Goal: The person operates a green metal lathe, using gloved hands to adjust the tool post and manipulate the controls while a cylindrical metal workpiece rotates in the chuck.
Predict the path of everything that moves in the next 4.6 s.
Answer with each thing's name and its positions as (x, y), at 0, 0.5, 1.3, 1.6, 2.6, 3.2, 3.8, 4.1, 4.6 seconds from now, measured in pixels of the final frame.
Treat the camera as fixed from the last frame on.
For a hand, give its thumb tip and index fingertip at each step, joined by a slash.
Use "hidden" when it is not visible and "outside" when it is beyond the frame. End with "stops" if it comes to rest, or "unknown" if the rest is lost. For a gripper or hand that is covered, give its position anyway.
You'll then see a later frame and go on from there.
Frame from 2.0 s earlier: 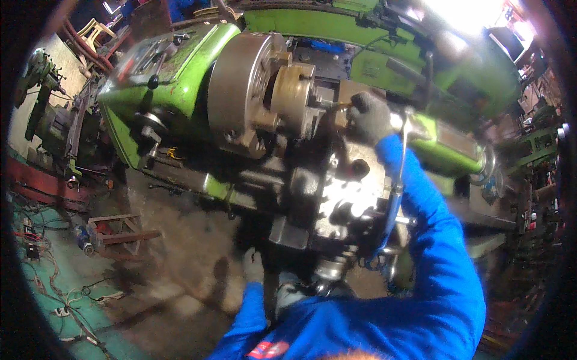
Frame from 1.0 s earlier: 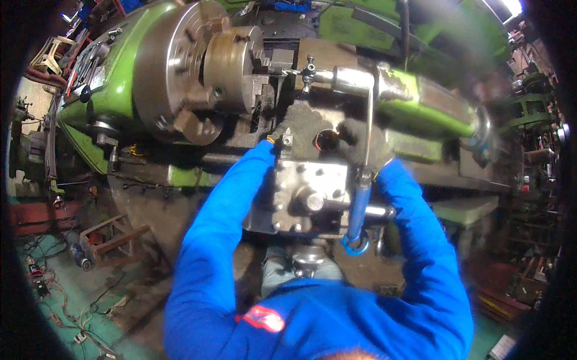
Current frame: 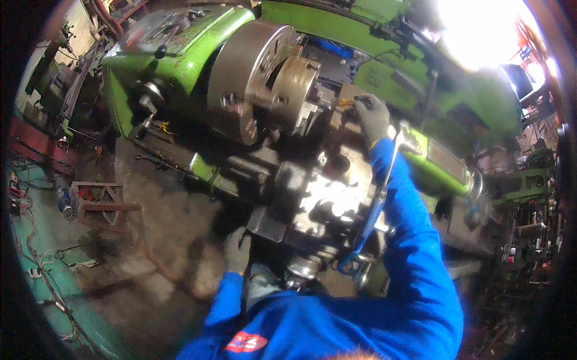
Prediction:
small yellow-handled brush: (345, 103) (344, 103) (339, 115) (337, 109) hidden (350, 105) (340, 96) (339, 95) (334, 109)
left hand: (249, 238)/(243, 229) (234, 262)/(229, 258) (236, 274)/(232, 270) (237, 275)/(234, 275) (234, 287)/(231, 285) (238, 288)/(235, 287) (239, 292)/(235, 291) (237, 290)/(232, 289) (237, 293)/(234, 293)
right hand: (358, 101)/(359, 97) (355, 96)/(358, 95) (344, 130)/(347, 117) (348, 113)/(351, 106) (344, 164)/(344, 153) (363, 107)/(363, 102) (351, 87)/(355, 91) (349, 89)/(353, 90) (337, 123)/(339, 113)

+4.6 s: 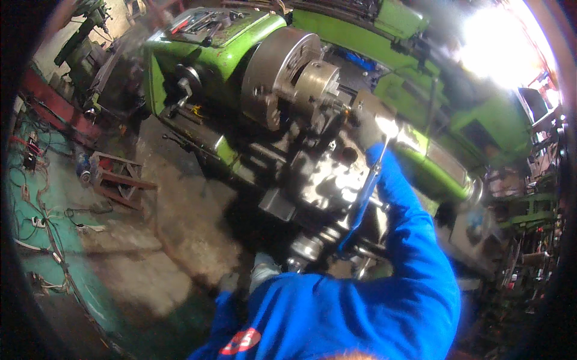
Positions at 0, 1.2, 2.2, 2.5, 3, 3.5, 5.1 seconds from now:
small yellow-handled brush: (347, 109) (348, 112) hidden hidden hidden hidden (371, 167)
left hand: (237, 277)/(234, 278) (237, 281)/(234, 281) (233, 277)/(230, 277) (231, 271)/(229, 271) (235, 238)/(236, 237) (231, 250)/(231, 248) (245, 229)/(245, 228)
right hand: (349, 120)/(351, 112) (357, 115)/(359, 111) (358, 163)/(364, 158) (389, 168)/(398, 163) (393, 173)/(397, 164) (383, 170)/(386, 165) (376, 171)/(380, 166)

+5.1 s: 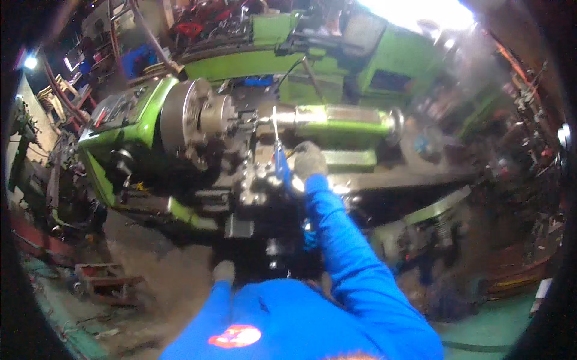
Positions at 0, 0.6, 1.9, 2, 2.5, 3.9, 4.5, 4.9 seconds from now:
left hand: (231, 267)/(231, 266) (216, 271)/(216, 271) (247, 280)/(244, 280) (247, 281)/(244, 281) (249, 283)/(247, 283) (238, 277)/(239, 275) (240, 276)/(240, 274) (220, 264)/(223, 266)
right hand: (295, 155)/(298, 149) (310, 152)/(309, 147) (289, 152)/(294, 149) (289, 152)/(293, 149) (288, 152)/(291, 149) (297, 157)/(300, 153) (289, 156)/(293, 151) (293, 156)/(295, 153)

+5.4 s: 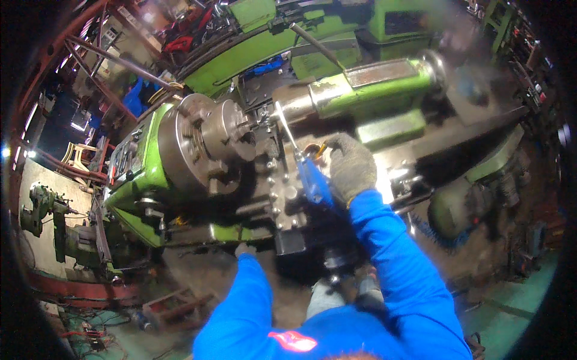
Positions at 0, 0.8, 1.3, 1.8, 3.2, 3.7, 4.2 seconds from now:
blue air blow gun: (312, 179) (312, 179) (312, 179) (312, 179) (395, 224) (297, 120) (279, 134)
thin metal lathe control lever: (240, 234) (241, 238) (251, 247) stops
left hand: (256, 250)/(251, 250) (250, 253)/(249, 253) (276, 261)/(273, 261) (304, 273)/(302, 272) (283, 216)/(284, 203) (322, 179)/(314, 186) (317, 179)/(310, 186)
right hand: (329, 153)/(326, 147) (330, 152)/(327, 146) (337, 149)/(331, 142) (325, 168)/(334, 141) (405, 235)/(388, 218) (291, 133)/(294, 116) (277, 143)/(278, 127)

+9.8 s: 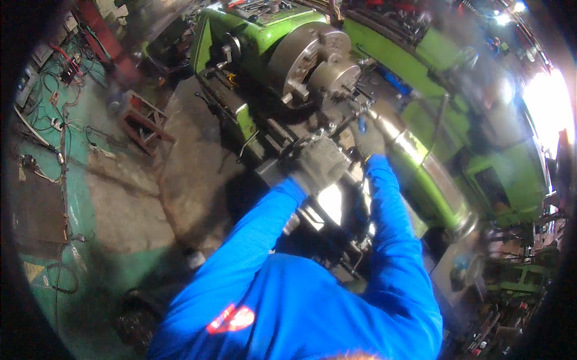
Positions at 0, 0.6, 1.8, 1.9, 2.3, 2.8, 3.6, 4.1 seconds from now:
left hand: (347, 164)/(339, 162) (346, 164)/(337, 162) (361, 178)/(355, 168) (360, 175)/(354, 166) (360, 174)/(352, 166) (352, 174)/(342, 168) (338, 174)/(330, 159) (342, 170)/(333, 161)
right hand: (352, 123)/(364, 120) (352, 122)/(362, 118) (355, 127)/(368, 117) (354, 125)/(367, 116) (355, 129)/(367, 117) (348, 127)/(360, 122) (347, 123)/(353, 126) (348, 121)/(354, 123)

